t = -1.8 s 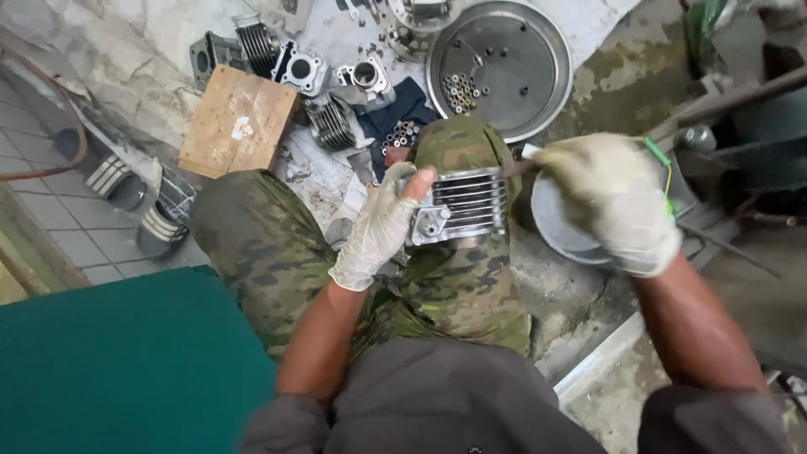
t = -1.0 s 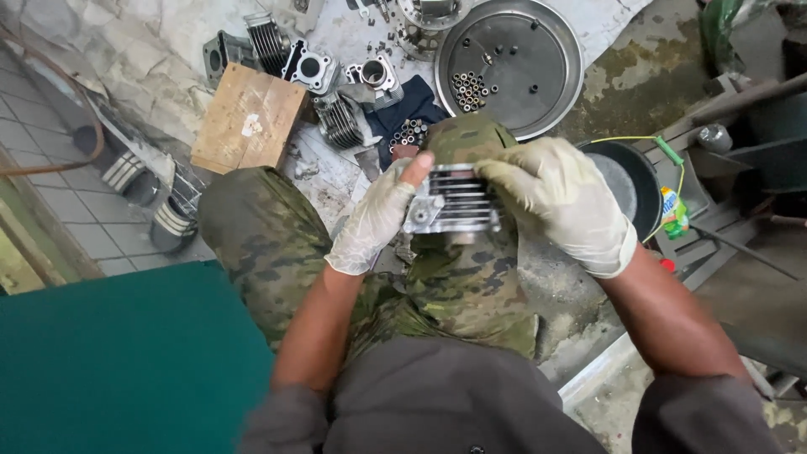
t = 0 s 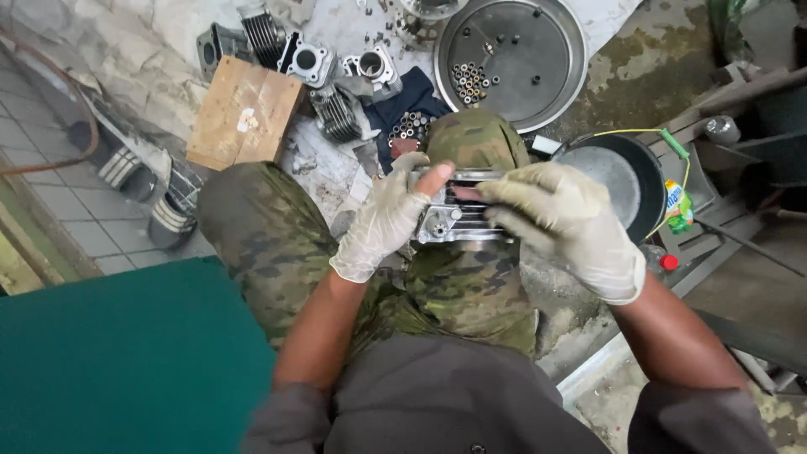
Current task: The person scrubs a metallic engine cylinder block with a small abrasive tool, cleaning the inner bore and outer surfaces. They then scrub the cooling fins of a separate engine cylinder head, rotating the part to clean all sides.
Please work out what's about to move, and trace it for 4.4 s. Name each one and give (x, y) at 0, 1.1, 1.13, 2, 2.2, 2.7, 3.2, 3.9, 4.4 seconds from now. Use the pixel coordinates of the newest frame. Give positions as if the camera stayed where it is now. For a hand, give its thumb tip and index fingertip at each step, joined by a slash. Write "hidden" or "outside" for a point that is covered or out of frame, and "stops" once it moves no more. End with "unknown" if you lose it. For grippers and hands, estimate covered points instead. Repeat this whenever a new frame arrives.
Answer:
small reddish abrasive strip: (470, 193) (492, 192) (492, 192) (485, 195) (479, 192) (472, 190) (494, 191) (487, 193) (502, 205)
right hand: (489, 212)/(490, 193) (516, 196)/(514, 180) (517, 196)/(514, 180) (519, 204)/(508, 182) (519, 205)/(502, 186) (512, 205)/(494, 187) (543, 200)/(519, 181) (521, 192)/(500, 173) (527, 222)/(520, 197)

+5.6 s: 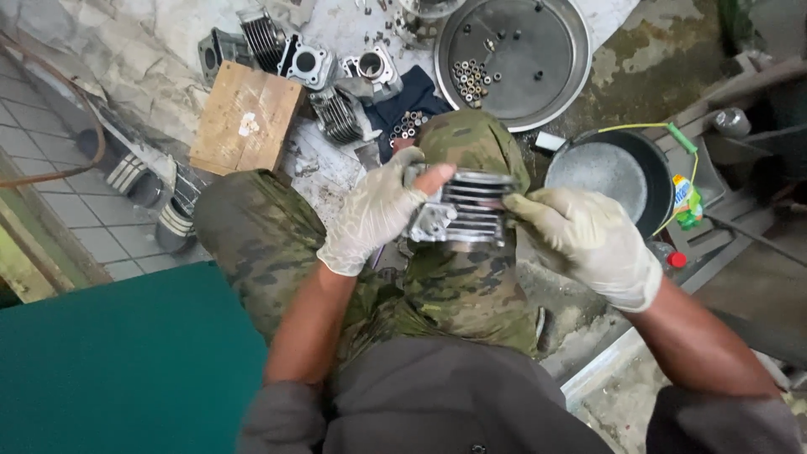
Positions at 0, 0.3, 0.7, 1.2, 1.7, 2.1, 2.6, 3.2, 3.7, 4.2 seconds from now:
small reddish abrasive strip: (494, 203) (498, 208) (499, 207) (538, 200) (482, 211) (471, 209) (474, 216) (501, 219) (466, 216) (473, 220)
left hand: (456, 172)/(428, 164) (451, 177)/(425, 165) (448, 174)/(425, 163) (429, 164)/(426, 168) (460, 166)/(431, 160) (453, 164)/(431, 160) (449, 168)/(430, 164) (448, 168)/(426, 163) (463, 162)/(431, 159) (452, 162)/(432, 158)
right hand: (521, 221)/(507, 199) (531, 222)/(511, 198) (524, 224)/(507, 197) (559, 223)/(547, 195) (518, 229)/(502, 210) (513, 223)/(495, 206) (516, 230)/(505, 214) (532, 240)/(510, 216) (504, 240)/(482, 217) (522, 230)/(494, 212)

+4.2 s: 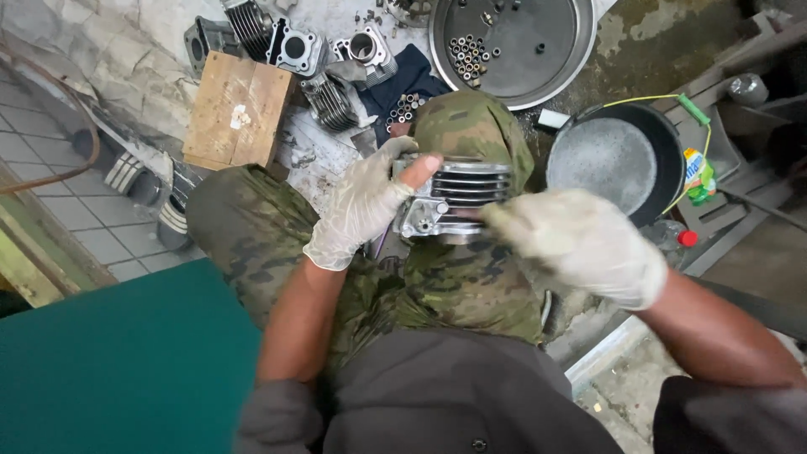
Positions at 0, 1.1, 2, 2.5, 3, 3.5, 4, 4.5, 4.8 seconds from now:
finned metal engine cylinder block: (453, 199) (457, 199) (459, 196) (460, 206) (456, 204) (453, 202) (451, 197) (430, 204) (443, 211)
small reddish abrasive strip: (469, 213) (466, 220) (523, 208) (450, 211) (464, 219) (474, 209) (513, 198) (489, 196) (501, 192)
left hand: (443, 155)/(426, 150) (441, 151)/(422, 148) (437, 152)/(420, 150) (425, 178)/(420, 162) (430, 169)/(421, 164) (437, 167)/(423, 161) (423, 164)/(420, 153) (382, 167)/(397, 149) (393, 178)/(420, 156)
right hand: (521, 222)/(491, 204) (507, 230)/(480, 210) (555, 218)/(531, 190) (473, 222)/(469, 204) (508, 214)/(489, 214) (513, 215)/(493, 211) (559, 223)/(513, 197) (481, 207)/(486, 187) (510, 196)/(508, 188)

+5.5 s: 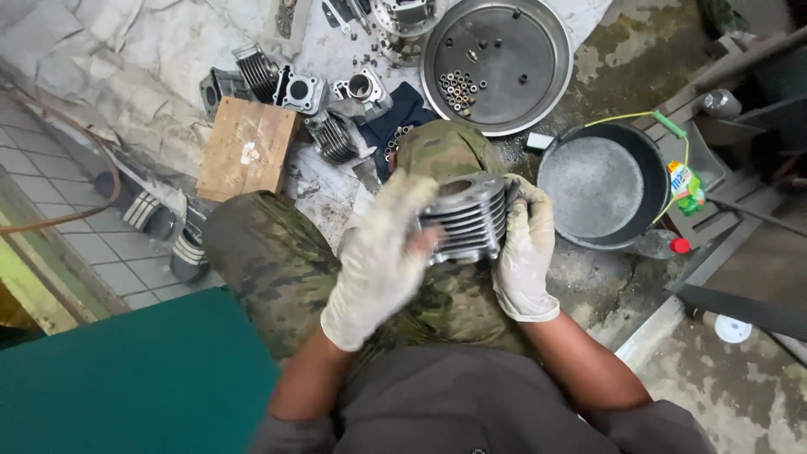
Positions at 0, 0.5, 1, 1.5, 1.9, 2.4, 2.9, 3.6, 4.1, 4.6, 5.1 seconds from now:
finned metal engine cylinder block: (463, 219) (428, 220) (377, 235) (372, 225) (373, 224) (381, 223) (385, 221) (387, 209) (387, 204) (388, 204) (389, 214)
small reddish abrasive strip: (511, 193) (457, 203) (461, 223) (383, 205) (392, 198) (396, 202) (411, 200) (408, 188) (413, 188) (468, 168) (408, 200)
left hand: (459, 247)/(437, 179) (445, 259)/(408, 184) (403, 273)/(361, 200) (394, 262)/(368, 190) (395, 261)/(369, 188) (402, 261)/(380, 187) (402, 263)/(383, 188) (396, 253)/(378, 178) (395, 246)/(382, 171) (390, 234)/(376, 170) (403, 252)/(381, 183)
right hand: (518, 196)/(512, 188) (469, 211)/(470, 203) (462, 233)/(467, 216) (404, 213)/(399, 199) (413, 196)/(403, 193) (413, 207)/(406, 196) (435, 204)/(424, 200) (436, 188)/(423, 186) (433, 189)/(430, 185) (491, 182)/(482, 163) (426, 206)/(414, 198)

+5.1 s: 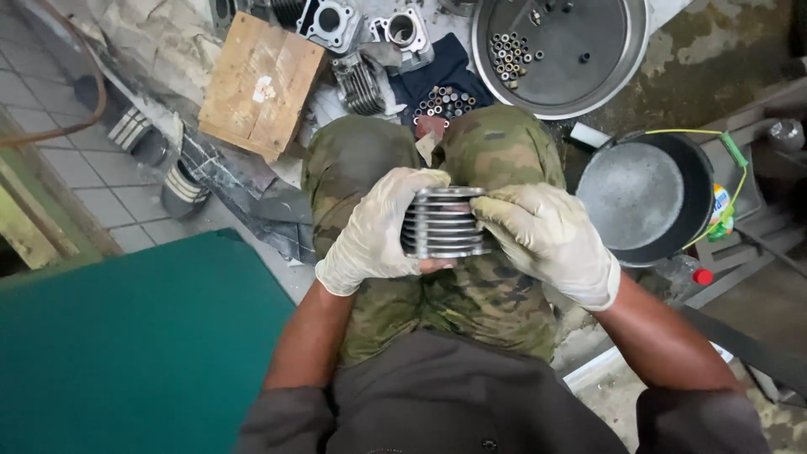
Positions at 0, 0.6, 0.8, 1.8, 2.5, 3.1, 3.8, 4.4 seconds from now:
small reddish abrasive strip: (464, 207) (480, 209) (521, 199) (485, 218) (437, 250) (480, 250) (468, 249) (467, 246)
right hand: (484, 218)/(472, 206) (507, 223)/(498, 213) (551, 216)/(535, 201) (506, 233)/(499, 222) (491, 261)/(460, 250) (499, 260)/(486, 249) (495, 266)/(482, 248) (483, 259)/(477, 247)

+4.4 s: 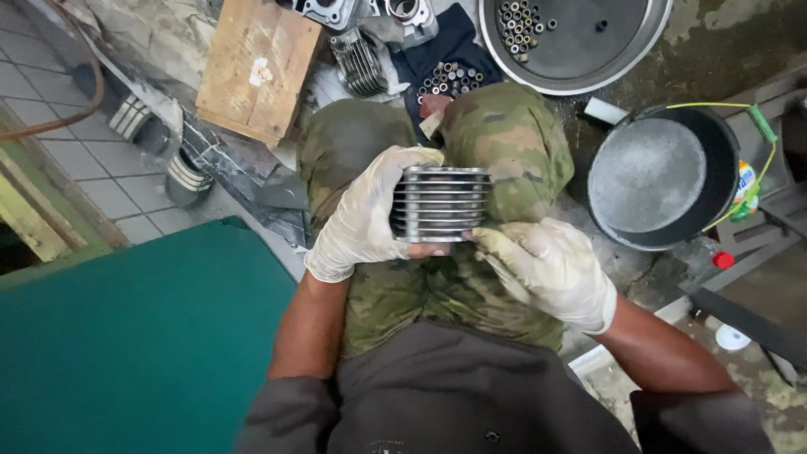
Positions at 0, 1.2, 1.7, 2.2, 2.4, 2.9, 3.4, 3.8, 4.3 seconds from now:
small reddish abrasive strip: (468, 235) (477, 232) (446, 230) (447, 227) (456, 234) (470, 230) (471, 223) (469, 228) (462, 225)
left hand: (442, 262)/(433, 166) (445, 255)/(438, 148) (448, 252)/(438, 151) (446, 255)/(441, 153) (445, 262)/(440, 160) (446, 250)/(443, 152) (456, 247)/(447, 154) (450, 245)/(442, 146) (444, 261)/(440, 154)
right hand: (485, 248)/(479, 236) (489, 244)/(487, 235) (481, 237)/(462, 227) (478, 226)/(457, 218) (483, 236)/(465, 227) (488, 234)/(477, 224) (486, 236)/(477, 224) (494, 238)/(479, 224) (485, 239)/(469, 226)

